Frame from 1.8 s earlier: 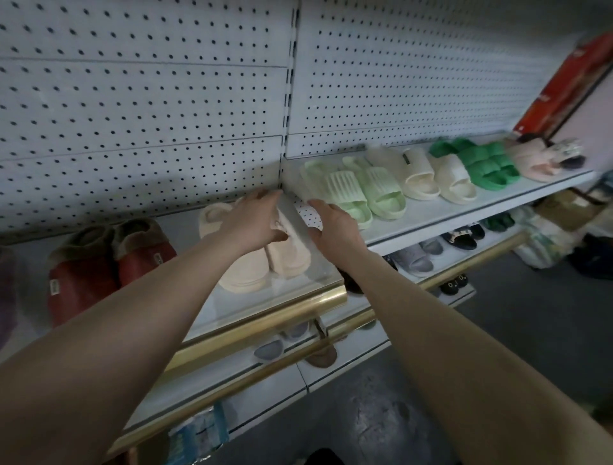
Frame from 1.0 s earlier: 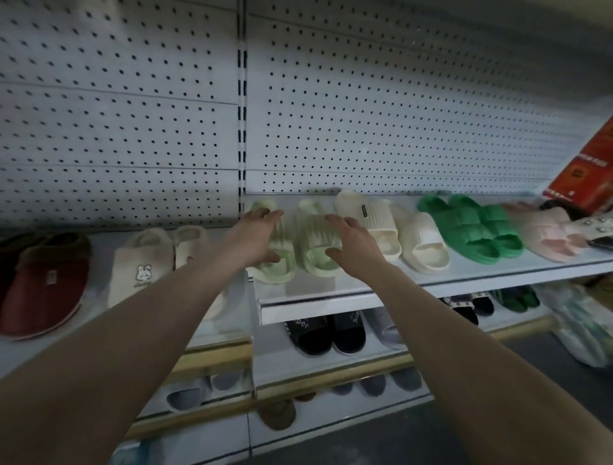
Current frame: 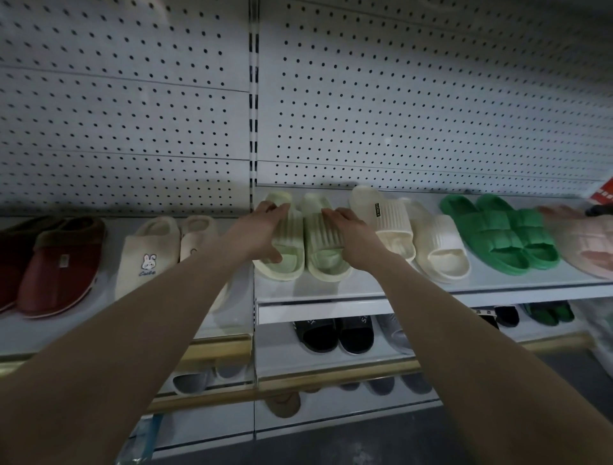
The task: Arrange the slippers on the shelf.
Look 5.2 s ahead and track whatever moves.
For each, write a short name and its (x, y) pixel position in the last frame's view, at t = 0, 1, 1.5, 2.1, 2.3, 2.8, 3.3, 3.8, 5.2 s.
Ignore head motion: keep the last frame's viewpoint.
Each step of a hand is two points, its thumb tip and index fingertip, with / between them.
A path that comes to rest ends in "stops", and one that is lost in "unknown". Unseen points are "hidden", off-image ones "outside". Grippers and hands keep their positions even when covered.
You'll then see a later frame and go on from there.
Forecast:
cream ribbed slipper: (437, 241) (437, 241) (437, 241) (437, 241) (426, 242) (427, 240) (422, 234) (420, 230) (429, 225)
bright green slipper: (487, 235) (487, 235) (487, 235) (487, 235) (487, 235) (487, 235) (487, 235) (487, 235) (499, 238)
bright green slipper: (525, 231) (525, 231) (525, 231) (525, 231) (525, 231) (525, 231) (525, 231) (525, 231) (539, 226)
left hand: (279, 259)/(288, 201) (282, 263)/(287, 203) (316, 246)/(312, 201) (384, 234)/(389, 188) (403, 238)/(403, 188) (395, 245)/(393, 199) (391, 246)/(395, 198) (385, 239)/(391, 194) (511, 242)/(507, 199)
right hand: (353, 245)/(326, 209) (355, 253)/(335, 210) (363, 246)/(346, 200) (427, 241)/(409, 196) (446, 237)/(429, 197) (439, 248)/(428, 207) (436, 246)/(423, 205) (432, 239)/(425, 199) (540, 238)/(521, 203)

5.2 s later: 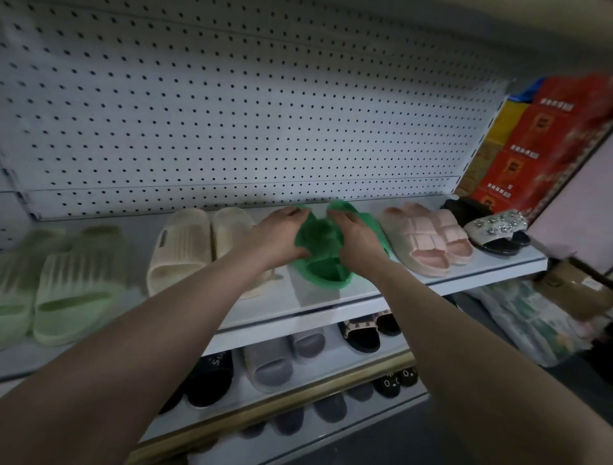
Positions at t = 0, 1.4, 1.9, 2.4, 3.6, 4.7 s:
bright green slipper: (319, 249) (312, 243) (313, 244) (313, 242) (297, 240) (297, 240)
bright green slipper: (362, 230) (345, 237) (345, 236) (344, 235) (351, 232) (351, 232)
pink slipper: (415, 241) (415, 241) (415, 241) (415, 241) (417, 245) (407, 229)
pink slipper: (446, 233) (446, 233) (446, 233) (446, 233) (445, 234) (431, 226)
left hand: (313, 254)/(309, 206) (327, 255)/(320, 208) (328, 255)/(321, 208) (327, 253)/(320, 207) (442, 254)/(427, 215) (417, 236)/(411, 205)
right hand: (351, 244)/(331, 209) (360, 242)/(341, 208) (364, 242)/(343, 213) (359, 244)/(344, 212) (455, 246)/(438, 203) (440, 224)/(423, 199)

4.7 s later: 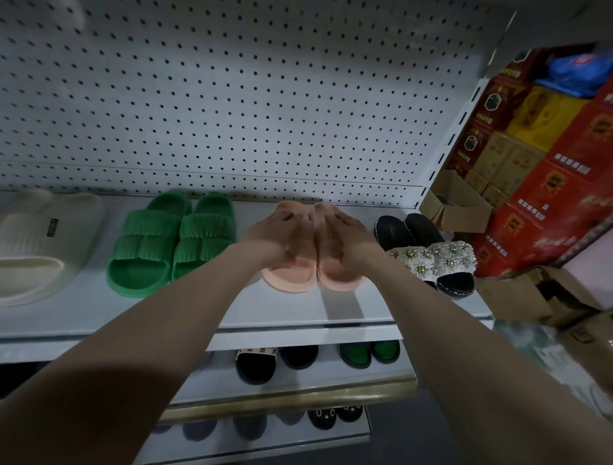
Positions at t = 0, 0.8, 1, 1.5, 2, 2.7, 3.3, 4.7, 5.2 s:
black slipper with jeweled white strap: (447, 255) (447, 255) (447, 255) (447, 255) (448, 251) (433, 254) (431, 251) (451, 258) (451, 258)
black and green slipper: (354, 355) (354, 355) (354, 355) (354, 355) (354, 355) (354, 355) (354, 355) hidden (356, 339)
black and green slipper: (385, 351) (385, 351) (385, 351) (385, 351) (385, 351) (385, 351) (385, 351) (385, 351) (379, 333)
left hand: (293, 260)/(302, 217) (293, 261)/(302, 215) (292, 261)/(302, 215) (322, 245)/(326, 213) (400, 270)/(403, 223) (405, 278)/(409, 233) (404, 270)/(408, 226) (403, 375)/(422, 360) (355, 359)/(367, 335)
right hand: (340, 248)/(328, 212) (339, 249)/(330, 214) (338, 248)/(330, 214) (353, 257)/(342, 214) (436, 260)/(421, 218) (452, 262)/(437, 235) (451, 266)/(436, 238) (453, 372)/(441, 359) (392, 360)/(390, 339)

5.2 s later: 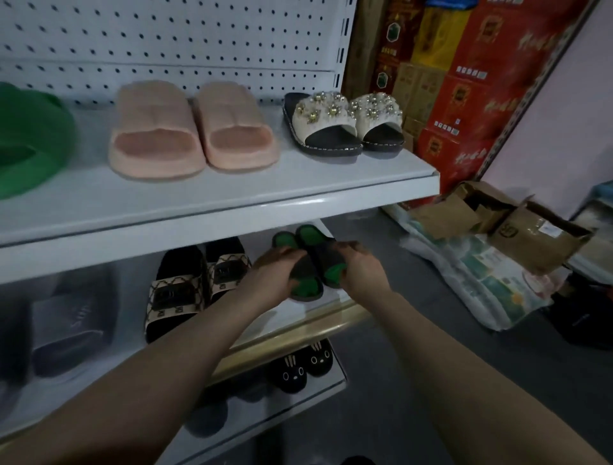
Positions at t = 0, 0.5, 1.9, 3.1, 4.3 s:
black slipper with beige patterned strap: (176, 292) (176, 292) (176, 292) (180, 306) (180, 300)
black slipper with beige patterned strap: (228, 268) (228, 268) (228, 268) (227, 293) (227, 288)
left hand: (298, 282)/(307, 250) (300, 271)/(297, 245) (296, 273)/(291, 240) (197, 305)/(184, 259) (194, 303)/(174, 258)
right hand: (341, 270)/(335, 250) (328, 272)/(324, 247) (336, 260)/(324, 230) (230, 291)/(232, 249) (235, 287)/(230, 251)

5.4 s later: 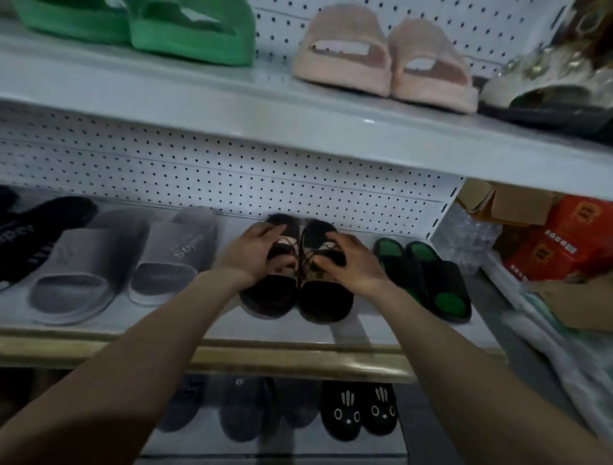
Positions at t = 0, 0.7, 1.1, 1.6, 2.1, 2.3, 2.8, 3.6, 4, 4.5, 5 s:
gray slipper with lettering: (84, 268) (84, 268) (84, 268) (84, 268) (84, 271) (89, 265) (109, 239) (115, 251) (120, 248) (114, 247) (106, 242)
gray slipper with lettering: (172, 257) (172, 257) (172, 257) (172, 257) (160, 268) (165, 263) (174, 251) (173, 258) (170, 253) (167, 252) (174, 250)
left hand: (293, 254)/(281, 222) (231, 233)/(224, 193) (127, 252)/(131, 211) (42, 276)/(78, 203) (82, 318)/(90, 226) (84, 317)/(95, 225) (96, 298)/(118, 210) (88, 267)/(112, 217) (95, 263)/(116, 215) (86, 263)/(101, 212) (13, 269)/(39, 223)
right hand: (315, 255)/(326, 232) (243, 249)/(257, 246) (183, 253)/(202, 219) (119, 255)/(150, 230) (165, 264)/(181, 243) (174, 271)/(183, 228) (188, 269)/(196, 221) (178, 275)/(180, 228) (176, 269)/(178, 222) (171, 272)/(177, 219) (84, 262)/(88, 215)

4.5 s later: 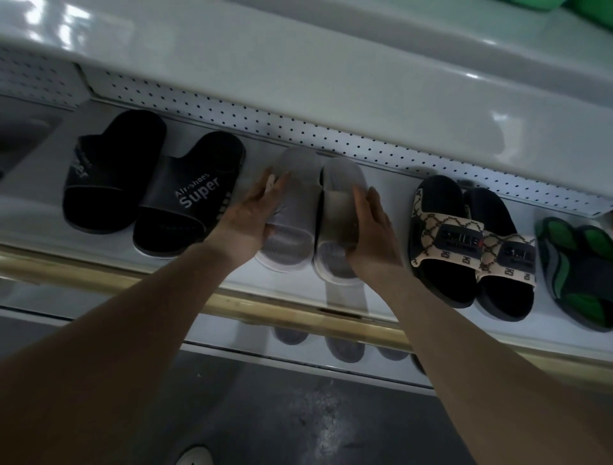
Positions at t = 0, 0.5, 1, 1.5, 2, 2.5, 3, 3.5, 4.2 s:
black slipper with Super lettering: (113, 173) (113, 173) (79, 163) (94, 174) (107, 172) (113, 174) stops
black slipper with Super lettering: (190, 195) (190, 195) (162, 190) (164, 186) (172, 183) stops
left hand: (267, 225)/(282, 171) (212, 228)/(231, 183) (94, 204)/(93, 139) (92, 199)/(101, 135) (98, 197)/(108, 133) (95, 197)/(108, 133) (90, 203)/(102, 146) (54, 215)/(59, 161) outside
right hand: (348, 245)/(358, 186) (284, 234)/(284, 182) (182, 218)/(195, 158) (195, 215)/(193, 155) (200, 212)/(194, 154) (198, 211)/(192, 152) (197, 212)/(191, 154) (142, 221)/(130, 165) (13, 245)/outside

